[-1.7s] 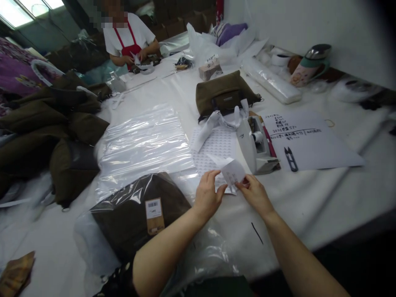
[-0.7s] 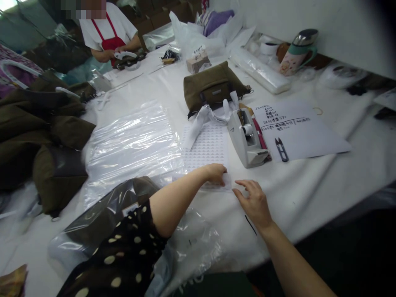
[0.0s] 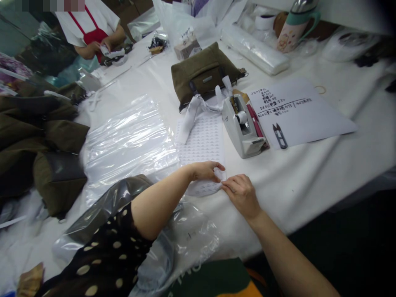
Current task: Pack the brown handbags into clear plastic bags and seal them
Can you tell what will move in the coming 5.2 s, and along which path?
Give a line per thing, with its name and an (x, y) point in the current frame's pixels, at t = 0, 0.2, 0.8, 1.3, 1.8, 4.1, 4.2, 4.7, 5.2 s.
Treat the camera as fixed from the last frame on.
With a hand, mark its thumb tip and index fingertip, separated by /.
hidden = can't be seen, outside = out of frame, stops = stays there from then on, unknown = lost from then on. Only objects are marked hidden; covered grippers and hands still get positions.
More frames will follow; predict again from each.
white sticker sheet: (202, 151) (201, 151) (201, 153) (197, 162) stops
brown handbag: (108, 210) (108, 210) (108, 210) (108, 210) (116, 245) (96, 278) (82, 296) (63, 239) (118, 216)
clear plastic bag: (162, 243) (162, 243) (162, 243) (162, 243) (116, 266) outside outside outside (136, 232)
left hand: (220, 183)/(224, 170) (220, 182)/(224, 170) (218, 181)/(221, 171) (167, 292)/(175, 274) outside unknown
right hand: (223, 185)/(223, 185) (223, 185)/(223, 188) (222, 187)/(223, 190) (196, 201)/(201, 201) (35, 272)/(54, 258) (72, 225)/(104, 195) (41, 242)/(76, 187) outside (179, 224)/(185, 221)

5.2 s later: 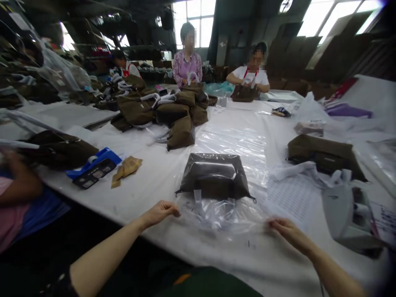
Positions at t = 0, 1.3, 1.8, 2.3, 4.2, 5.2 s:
brown handbag: (215, 177) (230, 188) (224, 186) (225, 183) (240, 195) (238, 216)
clear plastic bag: (217, 196) (230, 204) (225, 193) (225, 192) (232, 213) (233, 228)
left hand: (178, 209)/(180, 215) (215, 199)/(218, 191) (216, 196)/(217, 186) (218, 196)/(213, 185) (208, 252)/(211, 243) (229, 244)/(227, 222)

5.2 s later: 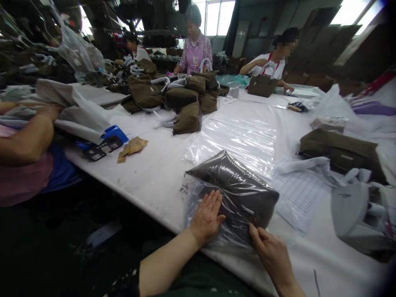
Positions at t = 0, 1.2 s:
brown handbag: (236, 196) (232, 181)
clear plastic bag: (230, 206) (228, 192)
left hand: (224, 220)/(224, 200) (219, 201)/(218, 185)
right hand: (250, 230)/(252, 241) (378, 243)/(390, 259)

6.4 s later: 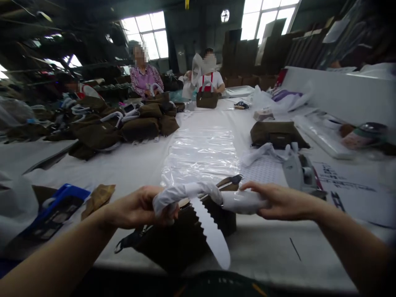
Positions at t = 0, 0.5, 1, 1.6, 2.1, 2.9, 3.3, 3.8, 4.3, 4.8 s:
brown handbag: (179, 231) (182, 212) (169, 239) (195, 223) (205, 254) (209, 223) (208, 219) (203, 213) (198, 206) (199, 194)
left hand: (167, 221)/(166, 222) (181, 193)/(179, 188) (172, 203)/(171, 197) (211, 237)/(204, 194) (154, 227)/(159, 200) (183, 239)/(170, 217) (190, 233)/(187, 215) (197, 204)/(192, 186) (179, 192)/(182, 179) (192, 165)/(191, 164)
right hand: (259, 211)/(239, 193) (231, 189)/(222, 184) unknown

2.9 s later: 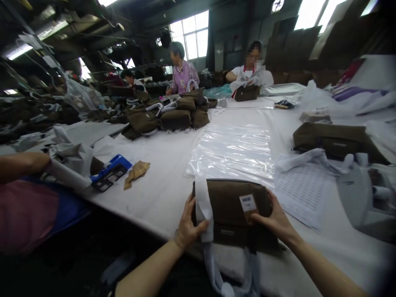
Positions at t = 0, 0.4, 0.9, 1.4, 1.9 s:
brown handbag: (232, 213) (231, 209) (225, 204) (223, 193) (223, 186)
left hand: (205, 219)/(195, 195) (213, 214)/(214, 196) (222, 193)/(219, 174) (207, 175)/(211, 164) (218, 158)/(218, 156)
right hand: (251, 212)/(263, 187) (252, 206)/(264, 189) (231, 197)/(231, 177) (241, 186)/(244, 167) (244, 161)/(241, 161)

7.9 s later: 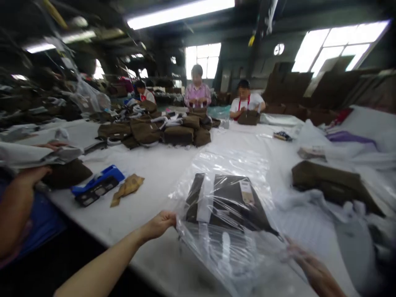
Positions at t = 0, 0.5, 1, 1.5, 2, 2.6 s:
white sticker sheet: (303, 231) (303, 231) (306, 229) (310, 227) (313, 232) (301, 226)
brown handbag: (226, 205) (231, 213) stops
clear plastic bag: (226, 223) (321, 217) stops
left hand: (179, 218)/(177, 231) (198, 249)/(207, 245) (312, 263)/(309, 249) (320, 264)/(323, 261) (328, 275)/(328, 267) (323, 271)/(326, 265)

